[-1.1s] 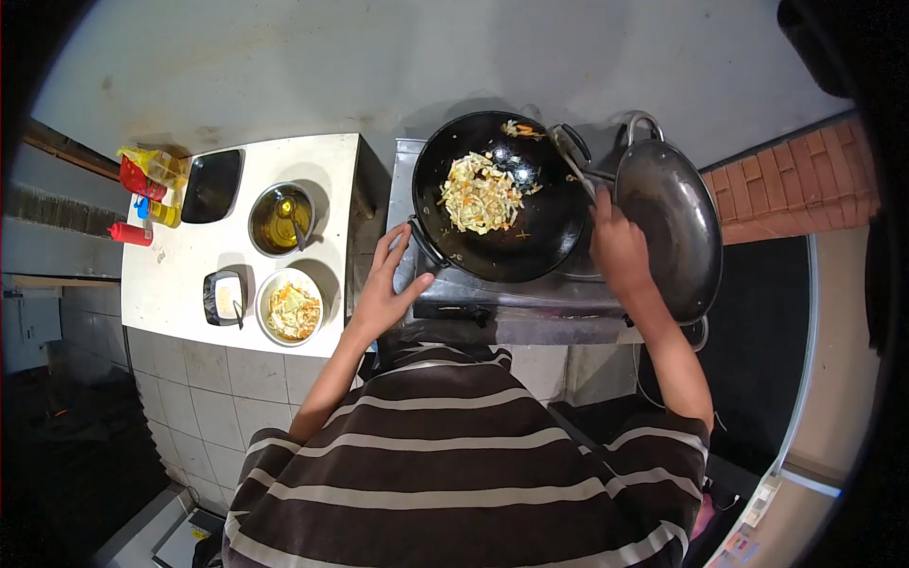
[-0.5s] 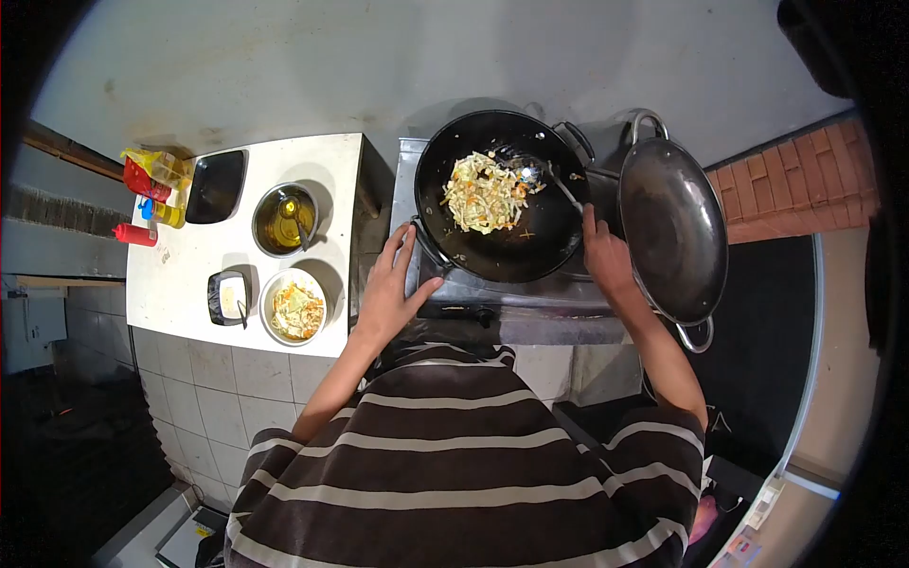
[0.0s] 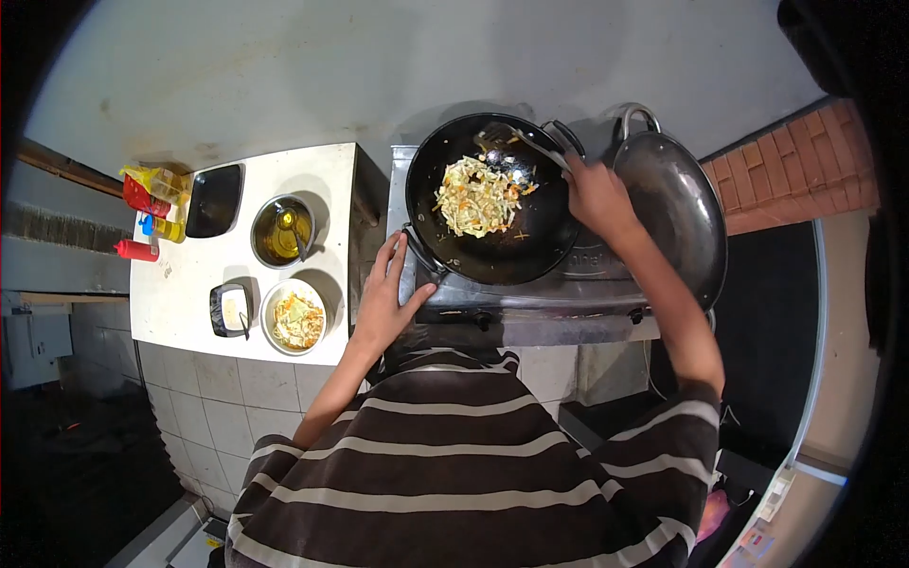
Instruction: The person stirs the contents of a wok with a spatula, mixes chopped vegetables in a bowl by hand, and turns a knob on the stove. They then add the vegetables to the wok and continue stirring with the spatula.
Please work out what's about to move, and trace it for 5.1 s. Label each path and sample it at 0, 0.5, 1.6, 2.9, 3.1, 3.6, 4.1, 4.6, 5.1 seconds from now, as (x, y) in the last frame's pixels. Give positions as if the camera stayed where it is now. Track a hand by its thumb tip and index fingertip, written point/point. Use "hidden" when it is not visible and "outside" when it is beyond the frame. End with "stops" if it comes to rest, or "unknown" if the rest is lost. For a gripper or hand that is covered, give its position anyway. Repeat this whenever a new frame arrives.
metal slotted spatula: (521, 138) (464, 131) (532, 144) (532, 205) (515, 216) (512, 163) (496, 180) (463, 204) (459, 207)
left hand: (433, 288)/(403, 234) (436, 287)/(405, 231) (422, 251)/(401, 243) (402, 222)/(393, 231) stops
right hand: (572, 182)/(571, 163) (522, 132)/(502, 121) (581, 155)/(575, 144) (571, 186)/(576, 192) (550, 217)/(556, 228) (581, 187)/(560, 156) (538, 165)/(513, 162) (506, 193)/(482, 188) (505, 201)/(481, 190)

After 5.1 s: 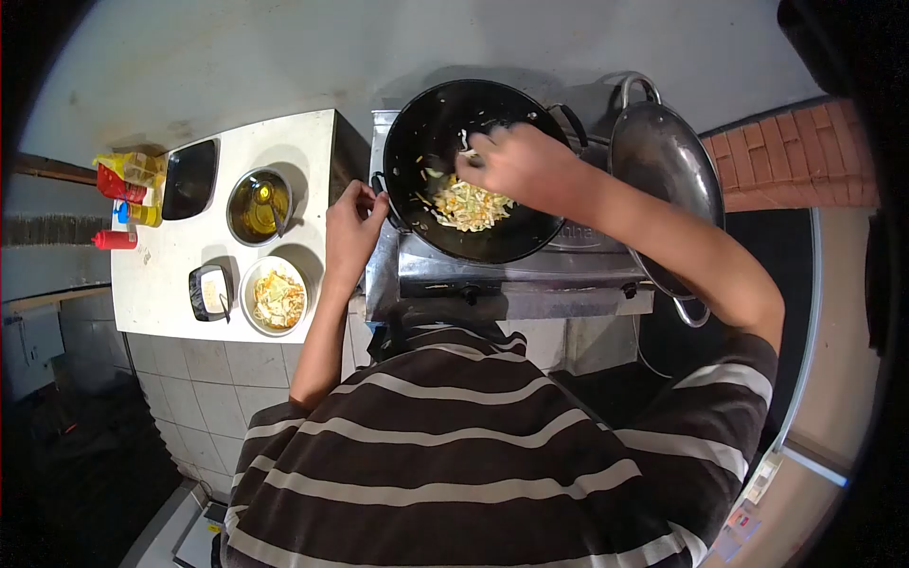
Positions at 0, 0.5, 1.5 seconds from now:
metal slotted spatula: (445, 176) (465, 209) (508, 219)
right hand: (497, 169)/(470, 158) (531, 209)/(495, 193) (570, 221)/(564, 210)

